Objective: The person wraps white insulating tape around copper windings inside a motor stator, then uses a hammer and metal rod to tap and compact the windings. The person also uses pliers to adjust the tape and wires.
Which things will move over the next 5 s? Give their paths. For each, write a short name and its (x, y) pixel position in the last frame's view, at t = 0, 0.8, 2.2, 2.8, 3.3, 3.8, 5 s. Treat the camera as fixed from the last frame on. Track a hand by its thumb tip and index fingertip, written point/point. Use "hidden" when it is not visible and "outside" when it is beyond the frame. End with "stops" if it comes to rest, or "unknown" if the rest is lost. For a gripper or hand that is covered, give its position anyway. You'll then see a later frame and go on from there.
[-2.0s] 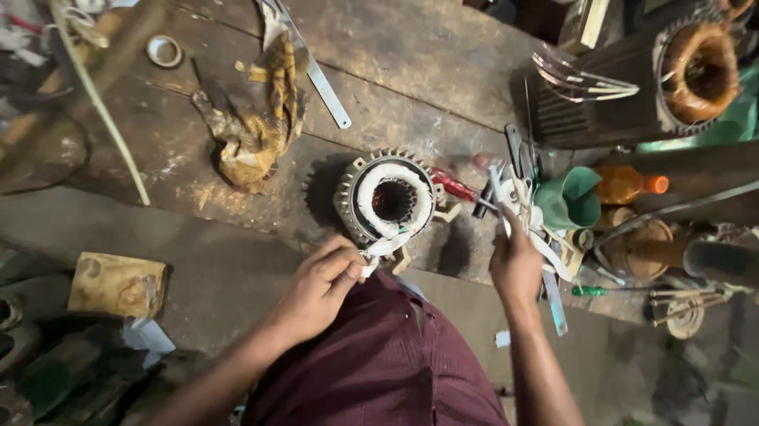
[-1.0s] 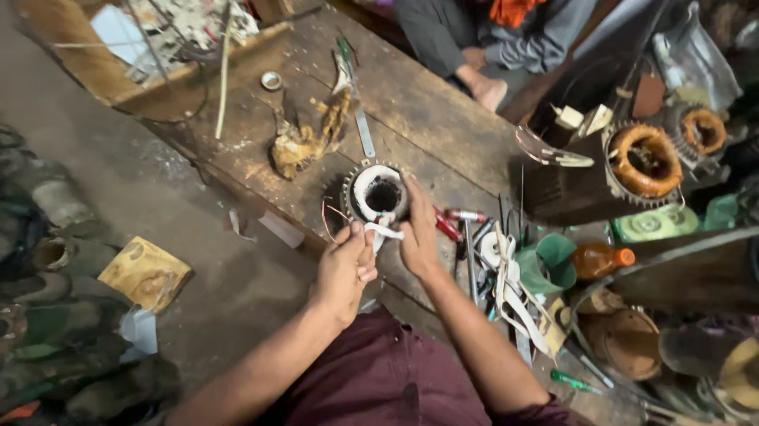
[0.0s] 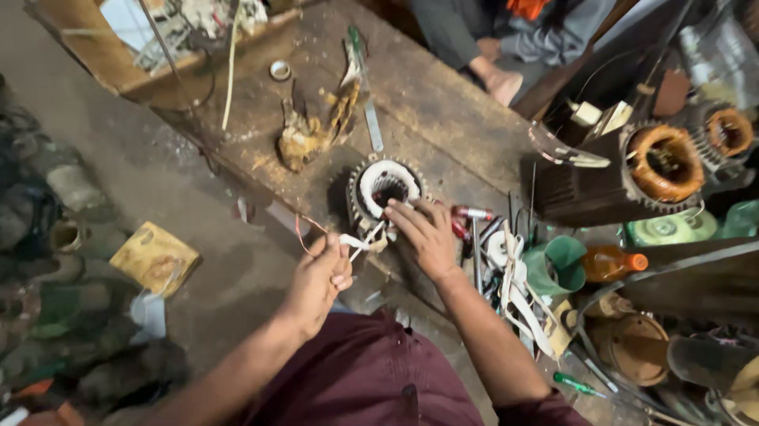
strip of white insulating tape: (357, 244) (377, 263) (390, 280) (400, 261) (400, 224) (435, 256) hidden
left hand: (332, 238)/(343, 254) (362, 251)/(366, 238) (373, 241)/(375, 233) (377, 234)/(383, 220) (381, 221)/(382, 197) (385, 212)/(382, 210) (408, 229)/(431, 203)
right hand: (399, 231)/(386, 208) (371, 283)/(376, 280) (391, 258)/(389, 238) (395, 243)/(395, 231) (399, 212)/(402, 203) (466, 289)/(470, 268) (449, 244)/(453, 240)

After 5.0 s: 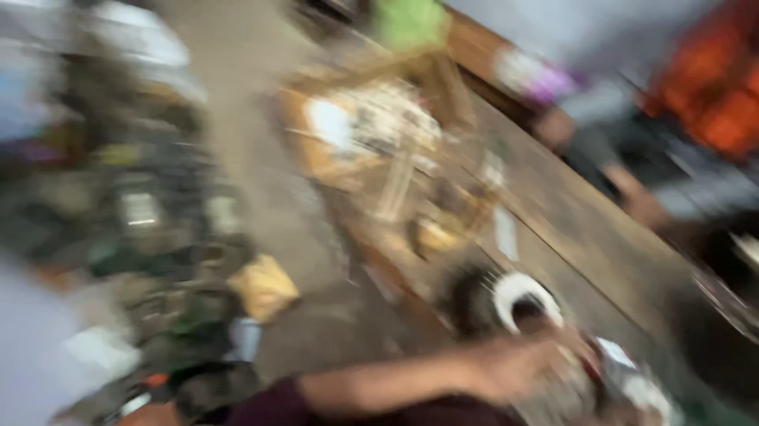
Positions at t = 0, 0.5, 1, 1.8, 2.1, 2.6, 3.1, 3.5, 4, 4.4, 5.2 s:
strip of white insulating tape: hidden hidden (514, 350) (514, 350) (514, 350) (514, 350) (514, 350) (514, 350) (514, 350) (514, 350) (518, 364)
thin bent copper wire: hidden hidden hidden outside outside (560, 396) (572, 388) (597, 394) (610, 417) (579, 404) (528, 382)
left hand: (549, 363)/(581, 343) outside (473, 367)/(487, 368) (510, 391)/(529, 380) outside (560, 413)/(566, 405) (572, 425)/(579, 414) outside (607, 421)/(601, 417) outside (496, 367)/(517, 356)

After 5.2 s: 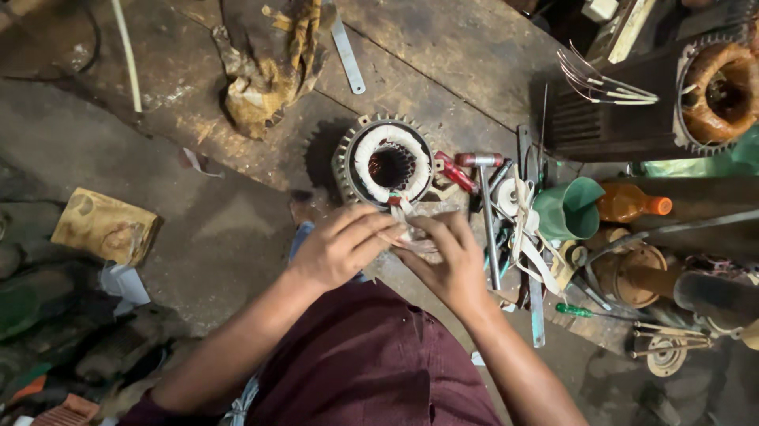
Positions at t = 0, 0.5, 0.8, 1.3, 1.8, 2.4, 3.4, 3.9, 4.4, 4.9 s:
strip of white insulating tape: (402, 222) (401, 217) (409, 202) (408, 215) (412, 222) (410, 227) (418, 189) (407, 227) (409, 202) (394, 217)
thin bent copper wire: (414, 244) (395, 211) (408, 203) (433, 188) (443, 177) (417, 186) (433, 150) (416, 200) (401, 243) (393, 281)
left hand: (379, 243)/(397, 225) (380, 204)/(381, 193) (392, 196)/(391, 184) (392, 203)/(398, 185) (400, 217)/(402, 210) (404, 218)/(391, 227) (397, 180)/(391, 173) (398, 176)/(393, 159) (402, 204)/(383, 196) (393, 224)/(388, 224)
right hand: (403, 252)/(416, 223) (400, 219)/(403, 208) (412, 193)/(423, 164) (446, 193)/(456, 193) (461, 182)/(459, 163) (444, 211)/(427, 184) (397, 226)/(406, 205) (430, 273)/(428, 267) (402, 245)/(399, 251) (416, 328)/(403, 309)

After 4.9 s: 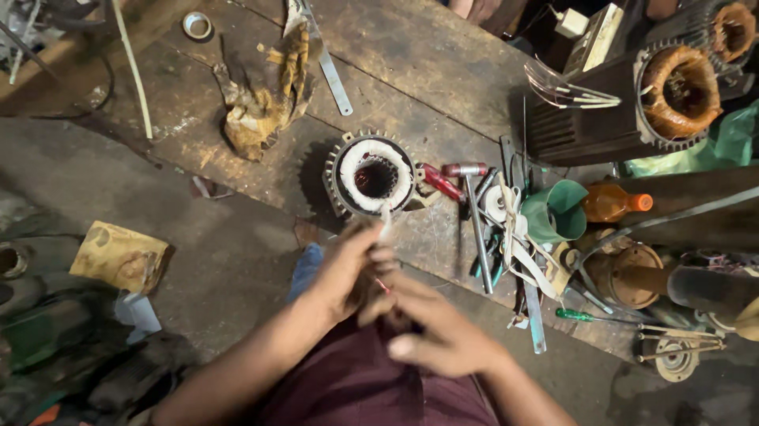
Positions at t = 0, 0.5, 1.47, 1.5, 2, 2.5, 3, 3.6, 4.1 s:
small hammer with red head and metal handle: (476, 217) (500, 194) (451, 172) (444, 187) (486, 200) (475, 212) stops
strip of white insulating tape: (385, 227) (289, 245) (301, 231) (300, 230) (323, 201) (386, 212) (377, 209) (379, 227) (386, 209)
thin bent copper wire: (382, 285) hidden hidden hidden hidden hidden hidden hidden (389, 230)
left hand: (382, 233)/(378, 233) (382, 252)/(360, 225) (380, 249)/(356, 238) (381, 248)/(356, 237) (396, 220)/(392, 212) (383, 225)/(375, 219) (370, 194)/(382, 185) (384, 211)/(388, 203) (382, 190)/(385, 184)
right hand: (402, 326)/(390, 309) (500, 226)/(510, 194) (456, 217)/(442, 184) (453, 220)/(437, 187) (488, 229)/(494, 202) (409, 228)/(420, 202) (384, 231)/(388, 226) (392, 242)/(396, 238) (392, 254)/(400, 248)

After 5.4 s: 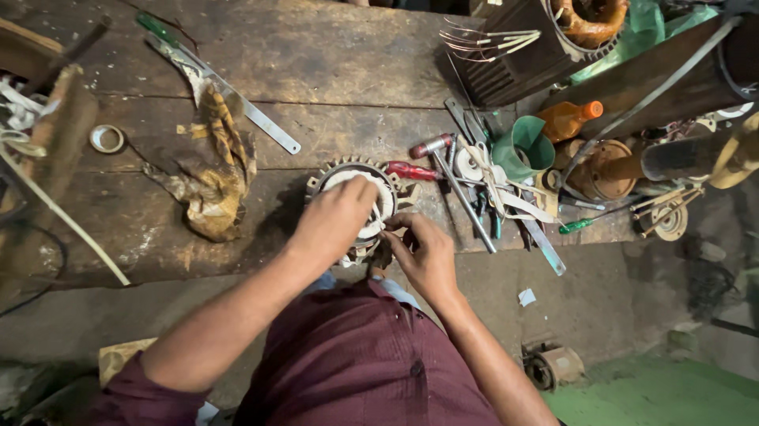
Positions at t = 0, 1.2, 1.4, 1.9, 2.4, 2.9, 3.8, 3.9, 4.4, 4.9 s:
strip of white insulating tape: (375, 222) (374, 190) (374, 188) (375, 232) (370, 216) (369, 216) (372, 219) stops
thin bent copper wire: hidden (407, 201) (402, 212) (388, 238) (399, 239) (383, 239) hidden hidden hidden hidden
left hand: (362, 202)/(360, 195) (382, 244)/(391, 226) (384, 240)/(386, 224) (380, 217)/(374, 209) (357, 240)/(363, 224) (365, 247)/(370, 235) (372, 238)/(371, 233) stops
right hand: (382, 236)/(393, 224) (417, 204)/(422, 198) (410, 206)/(407, 197) (405, 215)/(401, 195) (391, 245)/(393, 243) (395, 238)/(395, 234) (394, 238)/(394, 223) (394, 234)/(387, 223) (395, 229)/(390, 217) (396, 235)/(398, 224)

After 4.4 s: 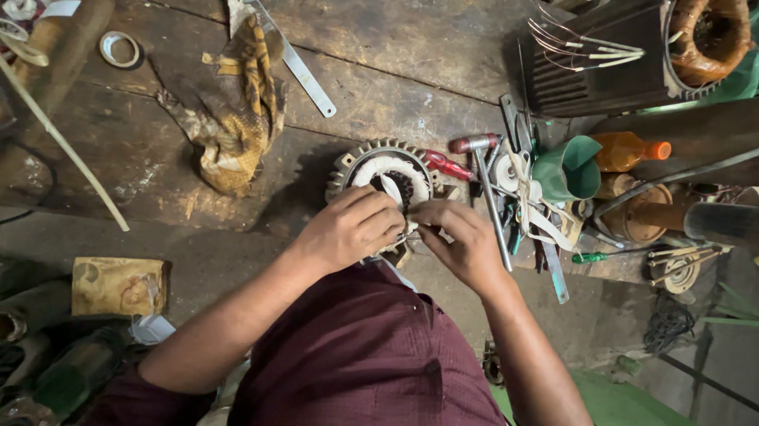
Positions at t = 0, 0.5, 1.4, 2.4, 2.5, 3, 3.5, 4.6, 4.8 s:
strip of white insulating tape: (402, 211) (402, 214) (395, 197) (400, 217) (400, 218) (405, 224) (406, 222) (389, 178) (396, 190)
left hand: (394, 231)/(392, 227) (396, 231)/(395, 223) (393, 234)/(409, 221) (399, 238)/(398, 230) (396, 238)/(395, 232) (399, 230)/(401, 219) (398, 227)/(402, 214) (390, 241)/(406, 232) (390, 235)/(407, 227)
right hand: (421, 231)/(420, 218) (418, 233)/(424, 224) (431, 229)/(440, 224) (423, 237)/(427, 225) (419, 241)/(417, 226) (426, 230)/(418, 215) (428, 221)/(417, 205) (385, 182)/(392, 170) (405, 196)/(405, 184)

